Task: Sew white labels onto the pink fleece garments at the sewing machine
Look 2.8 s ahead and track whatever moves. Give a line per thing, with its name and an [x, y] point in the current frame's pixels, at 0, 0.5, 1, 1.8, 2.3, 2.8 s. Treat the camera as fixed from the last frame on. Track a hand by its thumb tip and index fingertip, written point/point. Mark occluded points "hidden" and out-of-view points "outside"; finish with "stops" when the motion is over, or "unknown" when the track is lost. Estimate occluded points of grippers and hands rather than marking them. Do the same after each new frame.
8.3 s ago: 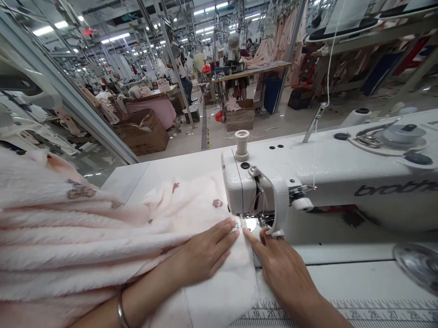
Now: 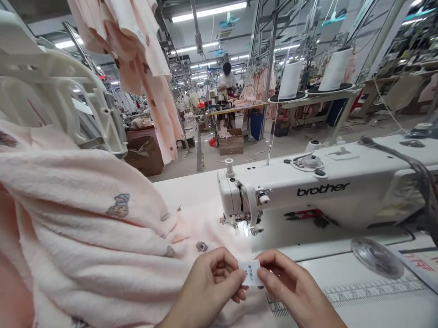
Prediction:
pink fleece garment: [109, 241] [109, 241] [121, 241] [127, 243] [131, 245] [131, 243]
small white label: [250, 272] [249, 273] [237, 247] [242, 247] [243, 251] [243, 252]
left hand: [253, 268]/[239, 276] [252, 268]/[242, 271] [234, 246]/[232, 253] [236, 242]/[235, 248] [239, 248]/[236, 255] [240, 249]/[236, 255]
right hand: [262, 267]/[257, 268] [255, 264]/[258, 281] [266, 273]/[263, 270] [254, 270]/[259, 278] [256, 273]/[250, 256] [258, 273]/[249, 257]

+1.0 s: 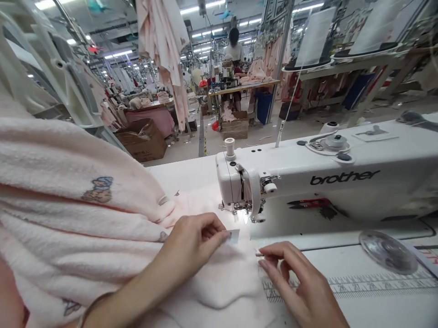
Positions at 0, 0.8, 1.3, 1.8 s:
pink fleece garment: [109, 228] [119, 228] [123, 230] [124, 228]
right hand: [263, 265]/[260, 261] [251, 259]/[255, 266] [252, 261]/[247, 245] [254, 262]/[246, 245]

